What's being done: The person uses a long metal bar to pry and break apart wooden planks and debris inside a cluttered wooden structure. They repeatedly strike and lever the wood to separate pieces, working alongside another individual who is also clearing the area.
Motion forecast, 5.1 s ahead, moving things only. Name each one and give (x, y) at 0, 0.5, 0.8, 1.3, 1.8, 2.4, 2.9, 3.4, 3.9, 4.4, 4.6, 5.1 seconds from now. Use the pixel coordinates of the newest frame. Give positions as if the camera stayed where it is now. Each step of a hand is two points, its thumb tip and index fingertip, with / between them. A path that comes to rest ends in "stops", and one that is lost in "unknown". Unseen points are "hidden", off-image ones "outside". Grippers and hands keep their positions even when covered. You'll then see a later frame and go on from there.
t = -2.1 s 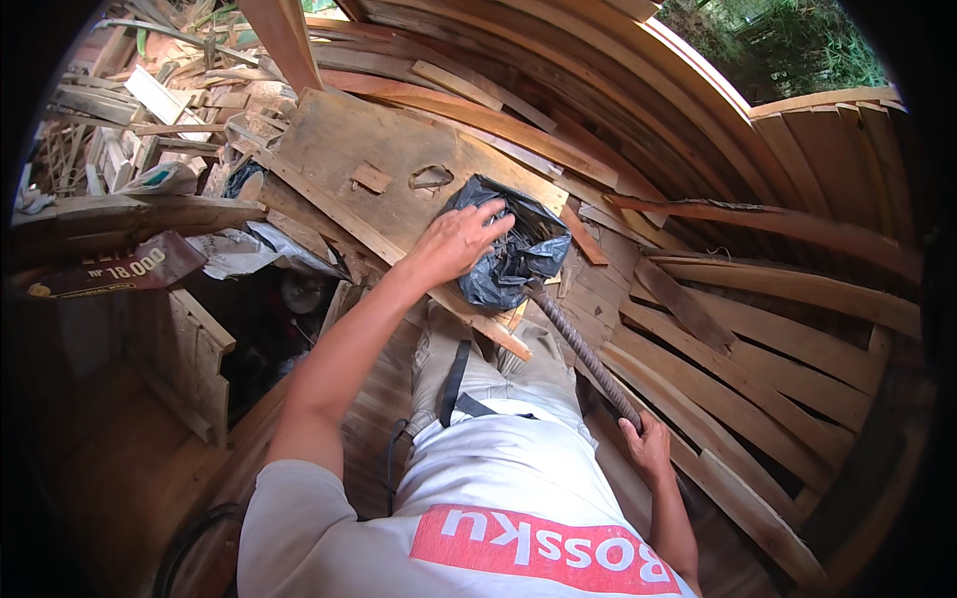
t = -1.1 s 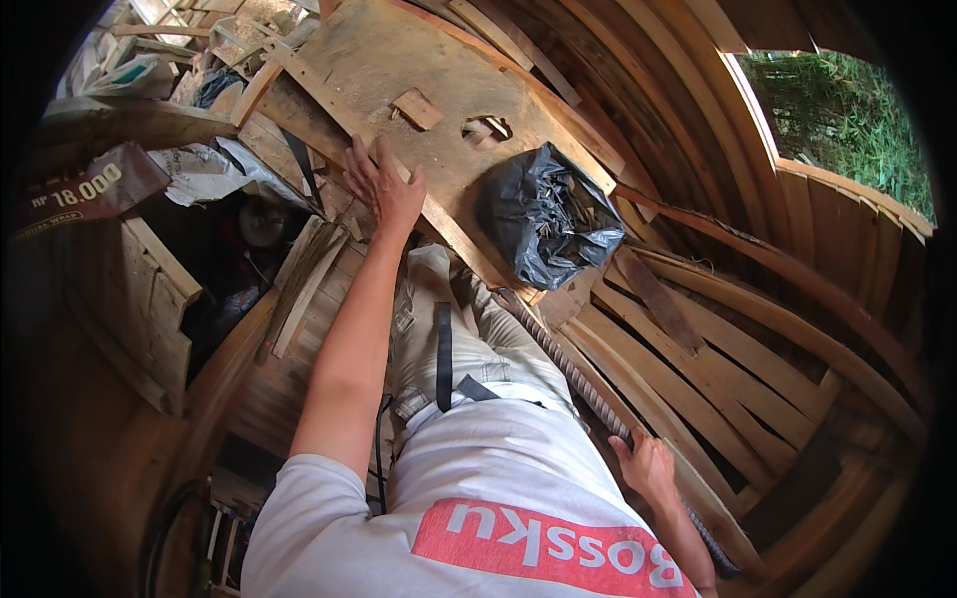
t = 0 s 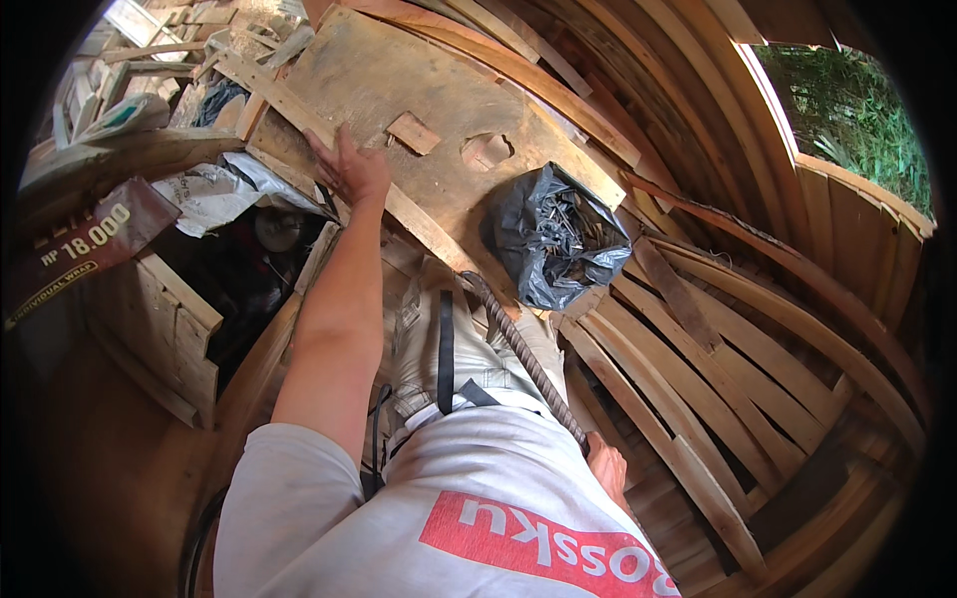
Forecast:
ribbed metal crowbar: (547, 389) (546, 402) (553, 407) (555, 393) (551, 374) (574, 364) (607, 341) (617, 336) (617, 349) (552, 299) (486, 246) (396, 167)
long narrow wooden plank: (353, 161) (353, 169) (355, 168) (353, 166) (366, 178) (401, 202) (401, 202) (382, 205) (380, 200) (333, 278) (284, 268) (214, 242)
left hand: (361, 150)/(343, 122) (354, 154)/(347, 127) (355, 152)/(347, 127) (352, 153)/(343, 130) (347, 143)/(318, 124) (478, 291)/(476, 296) (579, 256)/(572, 258) (447, 212)/(425, 199) (426, 209)/(394, 205) (350, 270)/(343, 250) (316, 290)/(300, 273) (271, 357)/(245, 342)
right hand: (572, 443)/(590, 446) (559, 446)/(576, 453) (564, 443)/(581, 449) (573, 425)/(588, 430) (569, 399)/(584, 402) (594, 388)/(608, 387) (615, 380)/(621, 378) (611, 380)/(614, 386) (607, 388)/(610, 394) (565, 355)/(575, 356) (520, 310)/(526, 302) (428, 226)/(438, 206)

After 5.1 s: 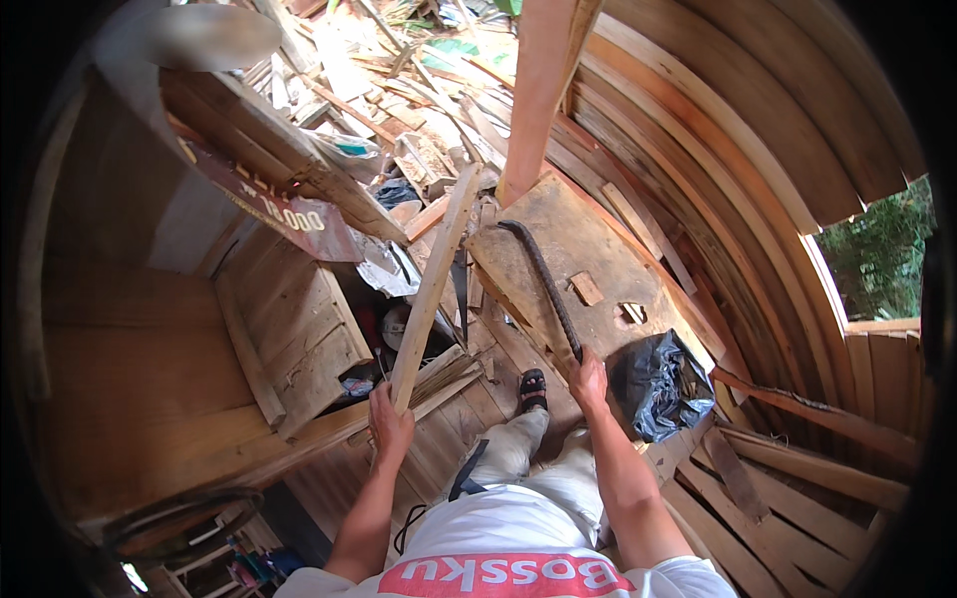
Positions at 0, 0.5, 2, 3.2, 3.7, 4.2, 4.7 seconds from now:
ribbed metal crowbar: (561, 309) (551, 304) (580, 329) stops
long narrow wooden plank: (431, 292) (436, 306) outside outside outside outside (462, 558)
left hand: (403, 409)/(389, 384) (394, 441)/(384, 415) (548, 541)/(555, 530) (388, 558)/(385, 554) (337, 563)/(343, 561) (334, 596)/(334, 591) (436, 583)/(433, 581)
right hand: (572, 360)/(581, 349) (571, 349)/(579, 341) (613, 585)/(621, 572) (508, 557)/(510, 540) (492, 539)/(485, 527) (529, 517)/(517, 500) (513, 406)/(499, 404)

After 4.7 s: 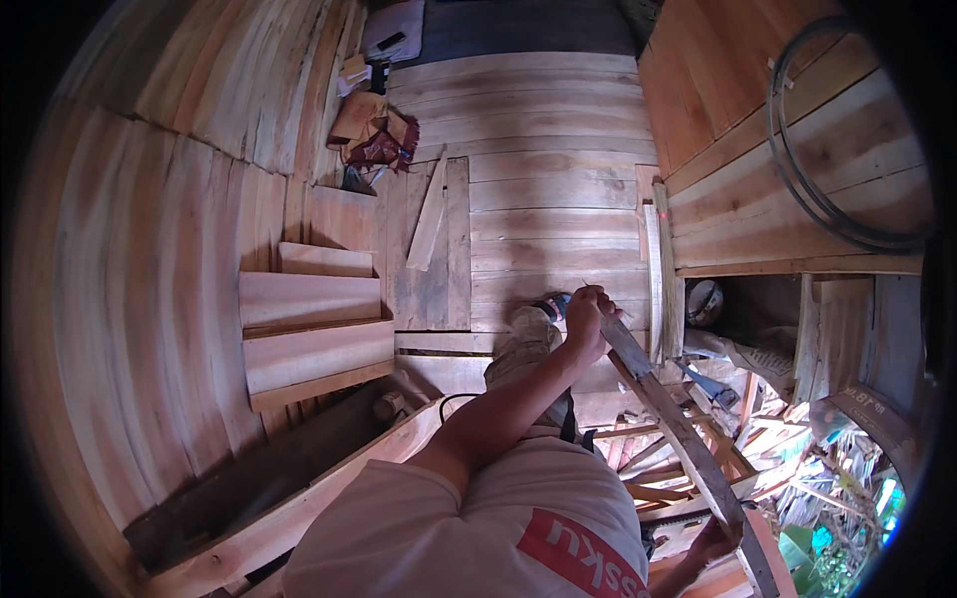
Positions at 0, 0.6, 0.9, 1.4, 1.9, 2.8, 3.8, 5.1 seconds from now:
ribbed metal crowbar: (679, 514) (679, 514) (679, 514) (679, 514) (679, 514) (684, 496) (683, 546) (713, 526)
long narrow wooden plank: (685, 437) (675, 559) (638, 556) (758, 404) (755, 358) (742, 353) (788, 397) (733, 431)
left hand: (595, 288)/(602, 288) (697, 406)/(705, 383) (647, 488)/(672, 471) (726, 427)/(734, 413) (736, 361)/(752, 350) (715, 371)/(729, 349) (782, 396)/(776, 389) (735, 464)/(721, 453)
right hand: (738, 531)/(738, 517) (676, 552)/(688, 546) (631, 509)/(643, 511) (652, 424)/(662, 432) (627, 467)/(623, 473) (633, 493)/(640, 482) (633, 548)/(637, 543) (660, 504)/(650, 495)

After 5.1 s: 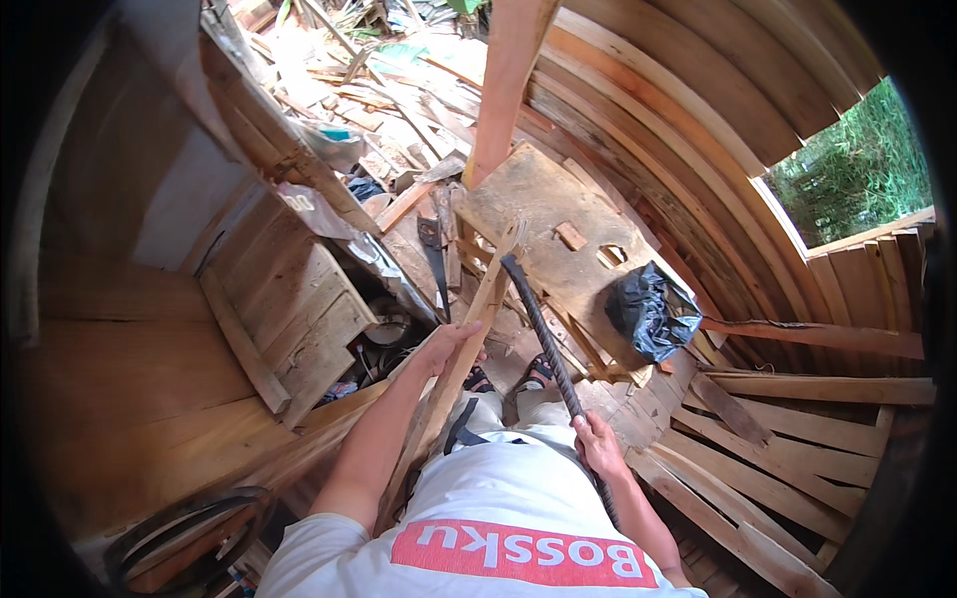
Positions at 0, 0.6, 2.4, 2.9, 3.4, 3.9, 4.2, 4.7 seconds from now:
ribbed metal crowbar: (559, 374) (602, 362) (604, 353) (601, 360) (598, 344) (586, 353) (599, 346) (609, 338)
long narrow wooden plank: (455, 369) (509, 348) (508, 354) (519, 356) (497, 346) stops
left hand: (477, 322)/(482, 338) (529, 298)/(537, 317) (534, 326)/(518, 336) (521, 356)/(500, 364) (499, 340)/(480, 353) (500, 338)/(478, 350) stops
right hand: (577, 417)/(576, 427) (620, 403)/(620, 425) (615, 393)/(617, 416) (611, 396)/(612, 417) (614, 384)/(615, 409) (601, 392)/(603, 417) (611, 390)/(608, 417) (617, 386)/(614, 413)

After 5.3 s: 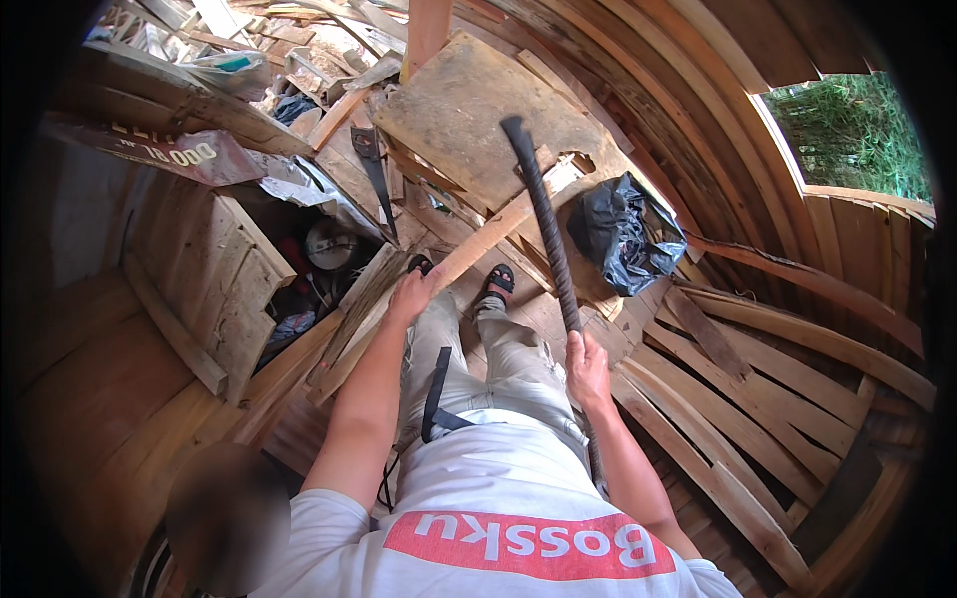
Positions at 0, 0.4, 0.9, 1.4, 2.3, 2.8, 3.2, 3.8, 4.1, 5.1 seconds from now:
ribbed metal crowbar: (562, 277) (549, 277) (543, 274) (543, 280) (545, 277) (564, 269) (550, 279) (544, 277) (543, 283) (637, 285)
long narrow wooden plank: (446, 269) (442, 268) (443, 267) (443, 270) (446, 269) (445, 268) (444, 269) (445, 272) (446, 269) (408, 154)
left hand: (441, 267)/(420, 276) (434, 268)/(416, 277) (436, 268)/(416, 278) (435, 270)/(416, 283) (436, 270)/(416, 283) (435, 268)/(415, 280) (433, 269)/(412, 278) (436, 270)/(416, 281) (439, 264)/(419, 279) (362, 191)/(382, 213)
right hand: (572, 331)/(572, 352) (566, 337)/(569, 359) (561, 332)/(566, 353) (561, 332)/(565, 352) (567, 331)/(573, 346) (579, 327)/(580, 348) (574, 334)/(577, 357) (569, 334)/(574, 351) (567, 327)/(573, 353) (635, 329)/(618, 348)

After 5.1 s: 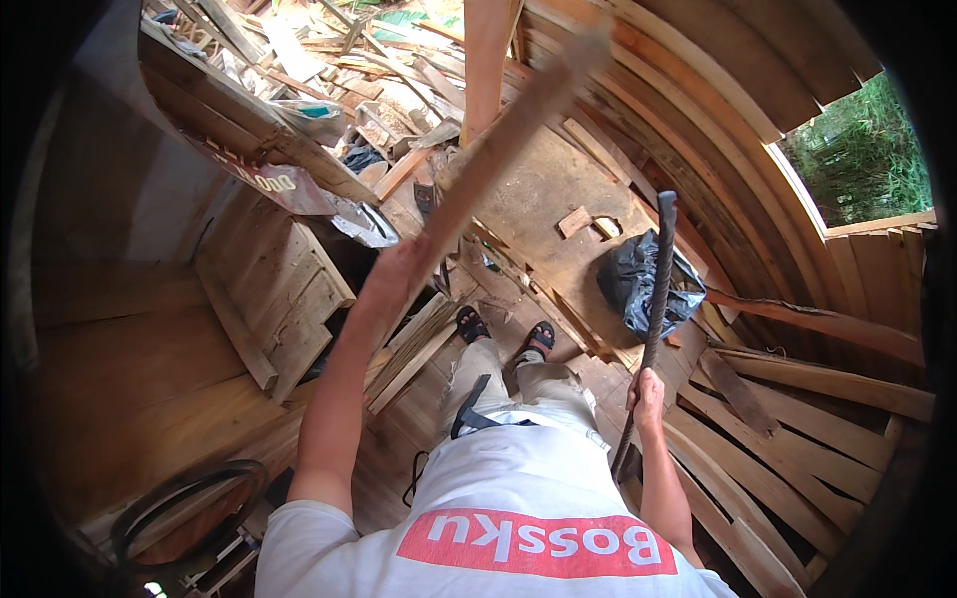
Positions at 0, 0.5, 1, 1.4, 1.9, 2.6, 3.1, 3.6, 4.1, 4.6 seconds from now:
ribbed metal crowbar: (653, 329) (621, 340) (627, 331) (670, 319) (642, 288) (578, 312) (568, 313) (570, 305) (570, 304) (550, 313)
long narrow wooden plank: (456, 206) (387, 231) (433, 318) (421, 366) (453, 386) (432, 368) (428, 360) (433, 352) (426, 346) (424, 347)
left hand: (418, 232)/(433, 253) (339, 212)/(360, 208) (405, 316)/(417, 305) (400, 369)/(409, 355) (420, 399)/(436, 389) (404, 396)/(408, 384) (402, 382)/(406, 371) (399, 384)/(405, 373) (392, 377)/(400, 367) (391, 377)/(398, 366)
right hand: (649, 369)/(635, 389) (622, 384)/(616, 408) (630, 378)/(627, 395) (656, 370)/(648, 377) (638, 337)/(629, 349) (604, 358)/(611, 377) (589, 353)/(600, 374) (588, 356)/(597, 369) (591, 353)/(601, 365) (575, 352)/(587, 366)

